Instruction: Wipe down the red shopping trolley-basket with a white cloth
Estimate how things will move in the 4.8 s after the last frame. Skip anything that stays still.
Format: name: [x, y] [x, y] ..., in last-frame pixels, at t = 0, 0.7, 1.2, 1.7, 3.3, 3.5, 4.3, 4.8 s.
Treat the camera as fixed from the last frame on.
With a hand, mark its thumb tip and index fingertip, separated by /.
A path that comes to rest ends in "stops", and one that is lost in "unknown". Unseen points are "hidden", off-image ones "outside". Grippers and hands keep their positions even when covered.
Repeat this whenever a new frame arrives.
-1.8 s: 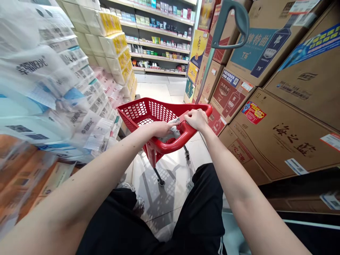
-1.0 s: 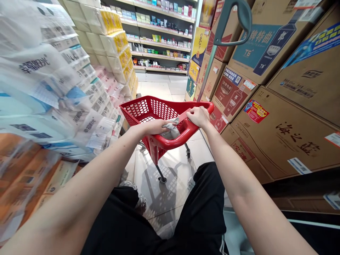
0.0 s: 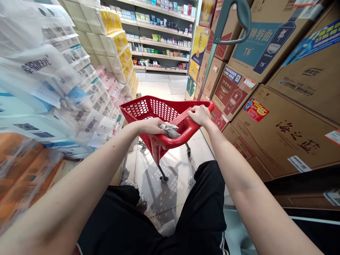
white cloth: [169, 130] [171, 126] [170, 128] [171, 127] [175, 126] stops
left hand: [169, 133]/[166, 134] [173, 134]/[168, 119] [175, 129]/[166, 128] [173, 123]/[167, 124] [181, 123]/[177, 121] [178, 124]/[178, 123] [177, 125]/[176, 126] [176, 122]/[175, 123]
right hand: [190, 112]/[191, 117] [190, 111]/[191, 116] [190, 111]/[191, 117] [190, 112]/[191, 117] [190, 112]/[191, 117] [190, 112]/[191, 117] [174, 122]/[178, 126] [180, 118]/[183, 120]

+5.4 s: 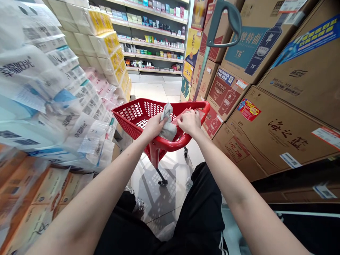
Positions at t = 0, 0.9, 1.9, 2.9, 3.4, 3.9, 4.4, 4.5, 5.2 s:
white cloth: [168, 124] [160, 132] [158, 135] [155, 133] [160, 135] [171, 138] [168, 140] [165, 139] [172, 140]
left hand: [169, 119]/[169, 119] [159, 135]/[164, 129] [157, 138]/[161, 128] [157, 135]/[163, 129] [161, 136]/[168, 132] [176, 147]/[177, 128] [171, 141]/[175, 133] [167, 139]/[171, 132] [177, 143]/[179, 133]

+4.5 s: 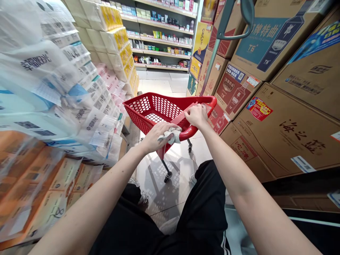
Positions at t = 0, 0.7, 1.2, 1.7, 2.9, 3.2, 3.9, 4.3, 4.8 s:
white cloth: [171, 135] [178, 136] [164, 132] [169, 132] [177, 130] [165, 128] [174, 130] stops
left hand: [174, 135]/[178, 128] [183, 139]/[185, 130] [168, 134]/[170, 124] [175, 133]/[174, 126] [181, 130]/[179, 124] [169, 128]/[169, 122] [177, 127]/[177, 128] [183, 126]/[181, 127] [179, 127]/[179, 124]
right hand: [187, 110]/[189, 115] [187, 110]/[190, 114] [185, 110]/[187, 115] [186, 113]/[188, 116] [184, 116]/[187, 119] [181, 116]/[184, 120] [188, 117]/[189, 123] [190, 117]/[192, 124] [186, 117]/[189, 123]

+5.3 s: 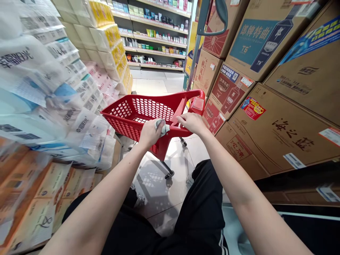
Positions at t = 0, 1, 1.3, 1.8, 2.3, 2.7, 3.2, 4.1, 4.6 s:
white cloth: [163, 128] [160, 129] [163, 131] [156, 129] [166, 129] [163, 130] [163, 128] [161, 130] [169, 132]
left hand: [164, 123]/[165, 127] [165, 142]/[164, 122] [164, 135]/[166, 121] [157, 130]/[159, 123] [170, 137]/[169, 120] [163, 133]/[166, 122] [163, 128]/[166, 126] [157, 131]/[163, 125] [166, 132]/[169, 127]
right hand: [178, 117]/[181, 123] [174, 117]/[178, 122] [175, 116]/[179, 122] [177, 117]/[180, 121] [177, 116]/[181, 121] [176, 116]/[181, 122] [177, 117]/[181, 123] [179, 117]/[182, 123] [188, 118]/[190, 123]

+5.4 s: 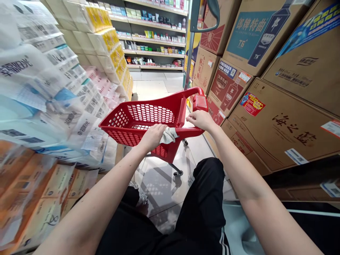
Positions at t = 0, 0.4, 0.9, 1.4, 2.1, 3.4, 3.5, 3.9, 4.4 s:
red shopping trolley: [155, 123] [150, 127] [148, 125] stops
white cloth: [168, 135] [169, 136] [168, 135] [157, 136] [160, 135] [165, 134] [164, 134] [155, 135] [167, 134]
left hand: [166, 134]/[168, 131] [165, 135]/[167, 132] [165, 133]/[167, 132] [157, 134]/[158, 133] [158, 135]/[159, 132] [162, 134]/[164, 130] [162, 134]/[164, 129] [154, 135]/[153, 132] [164, 132]/[165, 130]
right hand: [188, 118]/[189, 121] [186, 120]/[188, 123] [178, 120]/[184, 122] [178, 120]/[185, 122] [177, 120]/[185, 122] [170, 122]/[177, 126] stops

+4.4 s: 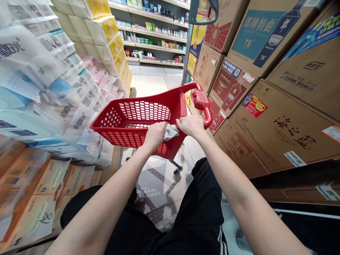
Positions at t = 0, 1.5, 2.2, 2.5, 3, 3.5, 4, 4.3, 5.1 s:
white cloth: [170, 132] [150, 133] [162, 133] [167, 134] [166, 136] [173, 134] [168, 134] stops
left hand: [167, 129]/[168, 127] [148, 132]/[150, 127] [161, 131]/[161, 128] [163, 132]/[166, 125] [160, 133]/[164, 124] [169, 132]/[173, 123] [164, 132]/[166, 124] [166, 132]/[171, 123] [164, 132]/[166, 125]

